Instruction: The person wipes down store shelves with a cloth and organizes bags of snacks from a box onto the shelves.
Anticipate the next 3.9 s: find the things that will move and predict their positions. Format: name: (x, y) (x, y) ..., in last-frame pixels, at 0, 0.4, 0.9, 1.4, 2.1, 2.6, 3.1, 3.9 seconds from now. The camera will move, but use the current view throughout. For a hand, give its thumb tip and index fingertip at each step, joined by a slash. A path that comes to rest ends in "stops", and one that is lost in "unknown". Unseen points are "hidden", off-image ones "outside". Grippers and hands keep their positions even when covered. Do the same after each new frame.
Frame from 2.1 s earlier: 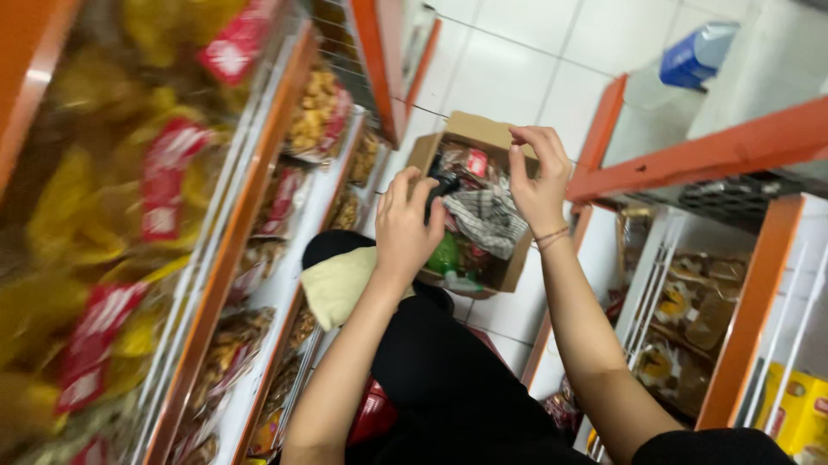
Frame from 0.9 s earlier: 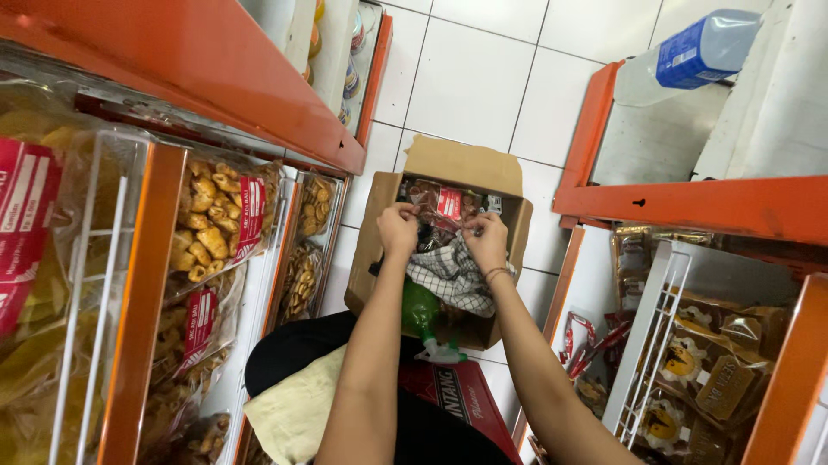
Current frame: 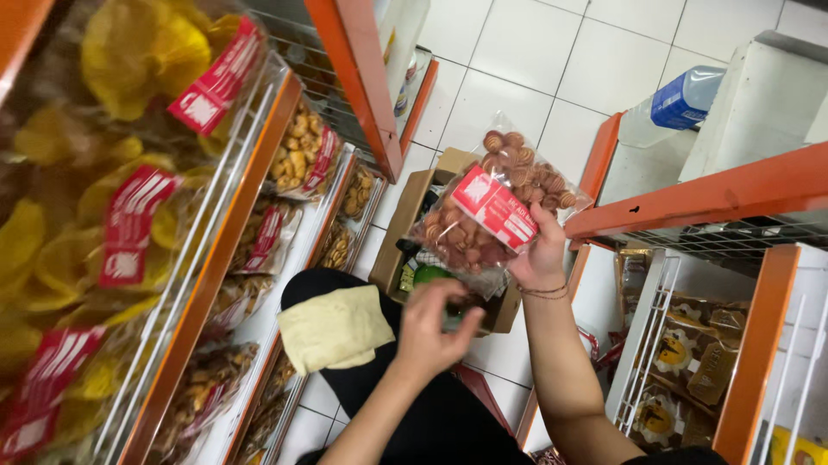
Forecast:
clear bag of brown spiral snacks with red label: (495, 207) (411, 345) outside outside outside outside outside outside
left hand: (480, 306)/(462, 287) (386, 356)/(367, 306) outside outside unknown
right hand: (537, 208)/(506, 202) (443, 314)/(422, 277) outside/(271, 438) outside outside outside outside outside

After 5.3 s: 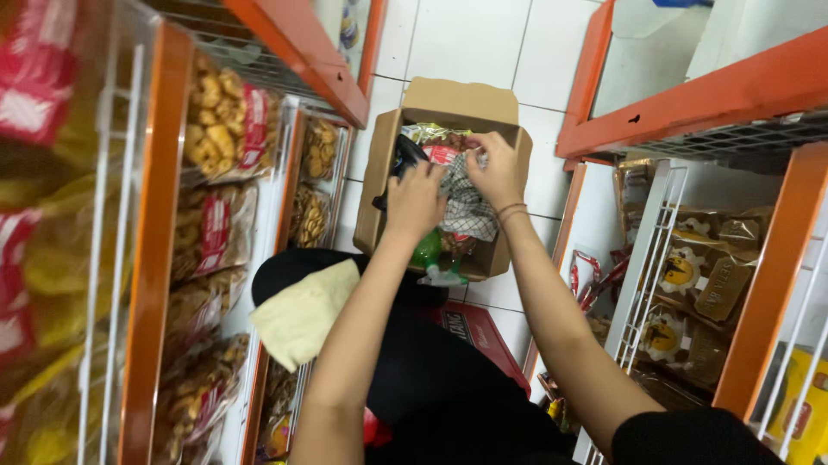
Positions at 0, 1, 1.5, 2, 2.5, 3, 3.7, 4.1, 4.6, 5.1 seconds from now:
clear bag of brown spiral snacks with red label: (444, 149) (442, 148) (465, 90) (456, 115) (422, 186) (435, 191) (307, 294) (323, 328) (304, 321) (289, 313)
pale yellow cloth: (305, 314) (305, 314) (305, 314) (305, 314) (305, 314) (341, 237) (328, 367) (163, 416) (321, 353) (229, 414)
white checkered cloth: (466, 204) (451, 200) (448, 179) (472, 177) stops
left hand: (439, 200)/(440, 176) (439, 222)/(445, 202) (445, 156)/(426, 153) (431, 165)/(413, 135) (376, 246)/(351, 217) (325, 235)/(310, 231) (367, 332)/(365, 331) (280, 396)/(194, 329) (391, 397)/(377, 372) (305, 384)/(240, 343)
right hand: (470, 152)/(471, 140) (450, 145)/(453, 151) (505, 106)/(506, 115) (521, 144)/(528, 78) (497, 157)/(447, 113) (493, 150)/(463, 138) (405, 272)/(361, 229) (365, 293)/(303, 260) (355, 278)/(287, 206) (357, 269)/(298, 188)

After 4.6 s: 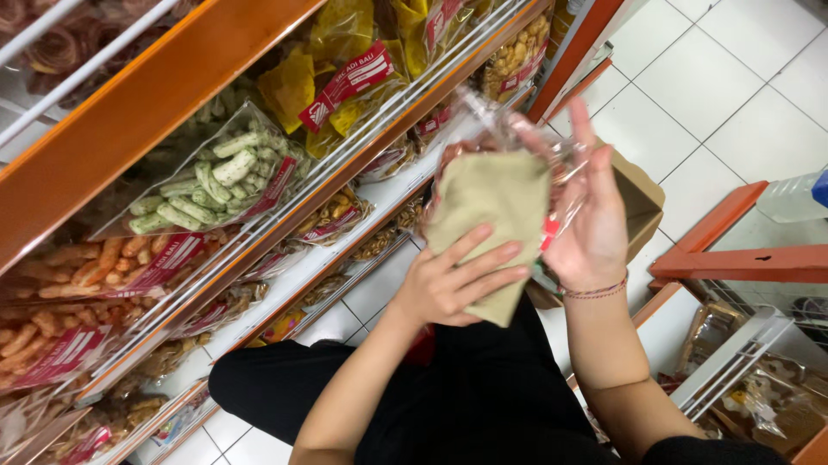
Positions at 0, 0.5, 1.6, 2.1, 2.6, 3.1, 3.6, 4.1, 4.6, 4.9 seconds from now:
clear bag of brown spiral snacks with red label: (520, 181) (501, 178) (511, 212) (561, 153) (602, 174) (577, 149) (552, 138) (567, 148) (617, 163) (579, 167)
pale yellow cloth: (492, 226) (404, 228) (463, 148) (475, 229) (487, 207) (493, 195) stops
white checkered cloth: (593, 218) (593, 218) (593, 218) (593, 218) (593, 218) (593, 218) (577, 215) (615, 159) (606, 113) (599, 138)
left hand: (499, 307)/(517, 267) (465, 243)/(424, 196) (515, 200)/(499, 135) (481, 261)/(502, 247) (511, 251)/(502, 207) (565, 173)/(560, 132) (546, 154)/(537, 122) (560, 165)/(550, 130) (586, 156)/(576, 105) (543, 164)/(561, 166)
right hand: (618, 143)/(578, 95) (619, 140)/(580, 95) (560, 193)/(504, 167) (671, 126)/(613, 86) (706, 152)/(649, 119) (662, 126)/(625, 112) (550, 205)/(566, 167) (610, 171)/(638, 144) (646, 157)/(639, 140) (626, 145)/(617, 121)

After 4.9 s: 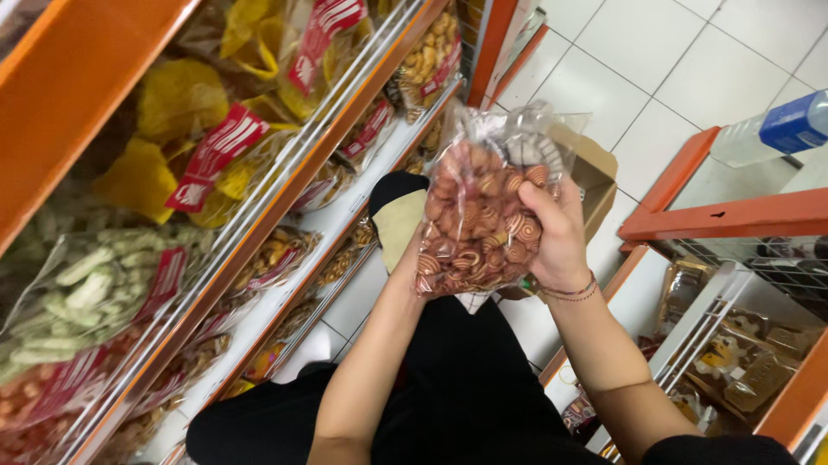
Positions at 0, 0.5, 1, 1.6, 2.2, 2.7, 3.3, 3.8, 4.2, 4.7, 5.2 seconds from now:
clear bag of brown spiral snacks with red label: (485, 209) (481, 232) (419, 168) (450, 206) (441, 247) (456, 206) (476, 260) (502, 239) (439, 272) (211, 358) outside
white checkered cloth: (517, 155) (328, 190) (447, 224) (353, 248) (352, 264) (462, 278) (426, 167) (395, 226) (410, 244) stops
left hand: (457, 201)/(482, 193) (309, 224)/(298, 185) (448, 277)/(454, 232) (336, 262)/(341, 228) (399, 310)/(365, 286) (473, 327)/(500, 323) (423, 249)/(411, 205) (437, 264)/(438, 218) (396, 318)/(384, 245) (254, 382)/(188, 339) outside
right hand: (527, 184)/(518, 153) (525, 191)/(497, 168) (491, 212)/(456, 181) (562, 197)/(524, 131) (524, 276)/(459, 166) (513, 225)/(459, 181) (516, 215)/(477, 199) (586, 198)/(525, 165) (494, 195)/(433, 200) (266, 294)/(201, 247) outside

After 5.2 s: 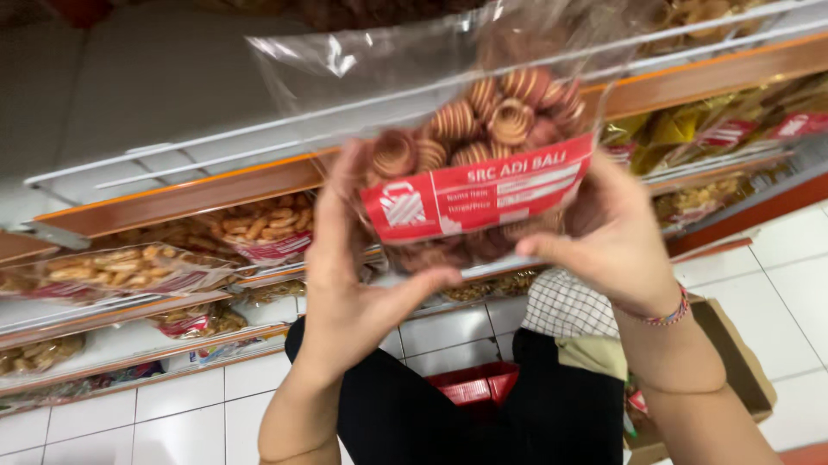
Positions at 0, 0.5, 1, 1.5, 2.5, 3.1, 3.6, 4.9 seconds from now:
clear bag of brown spiral snacks with red label: (472, 161) outside outside outside (404, 17) hidden hidden hidden
left hand: (460, 270)/(343, 135) (372, 85)/outside (331, 74)/outside (338, 81)/(283, 0) (422, 158)/(416, 125) (716, 317)/(732, 312) (710, 359)/(712, 354) (746, 347)/(742, 352)
right hand: (529, 247)/(544, 144) (483, 37)/(506, 8) (455, 62)/(492, 8) (466, 26)/outside (548, 123)/(564, 106) (801, 318)/(810, 311) (756, 372)/(764, 365) (730, 378)/(761, 368)

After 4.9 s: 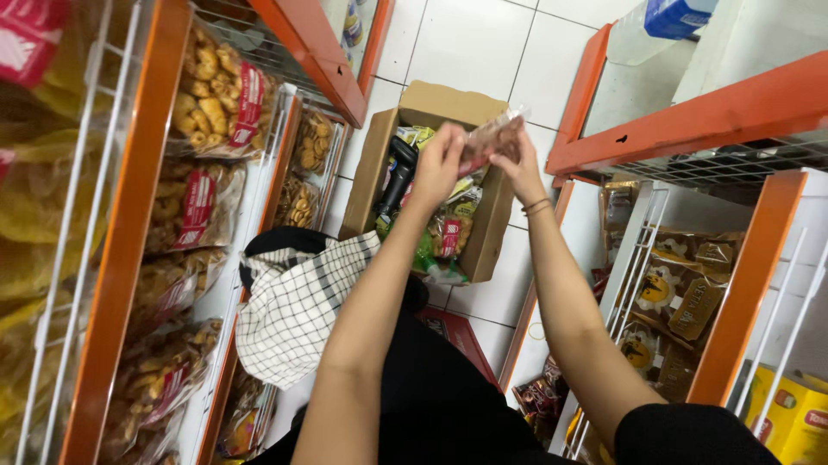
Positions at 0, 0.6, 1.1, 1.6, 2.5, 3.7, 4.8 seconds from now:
clear bag of brown spiral snacks with red label: (489, 142) (474, 195) (353, 361) (340, 385) (361, 221) (390, 220) (301, 332)
pale yellow cloth: (368, 335) (368, 335) (368, 335) (368, 335) (368, 335) (385, 324) (342, 358)
left hand: (461, 137)/(466, 140) (454, 196)/(435, 124) (306, 340)/(118, 312) (276, 365)/(269, 337) (379, 326)/(376, 316) (371, 348)/(373, 342) (416, 413)/(375, 407)
right hand: (491, 155)/(503, 116) (474, 214)/(483, 154) (364, 380)/(361, 301) (345, 349)/(322, 300) (369, 184)/(354, 191) (386, 183)/(377, 201) (377, 366)/(348, 303)

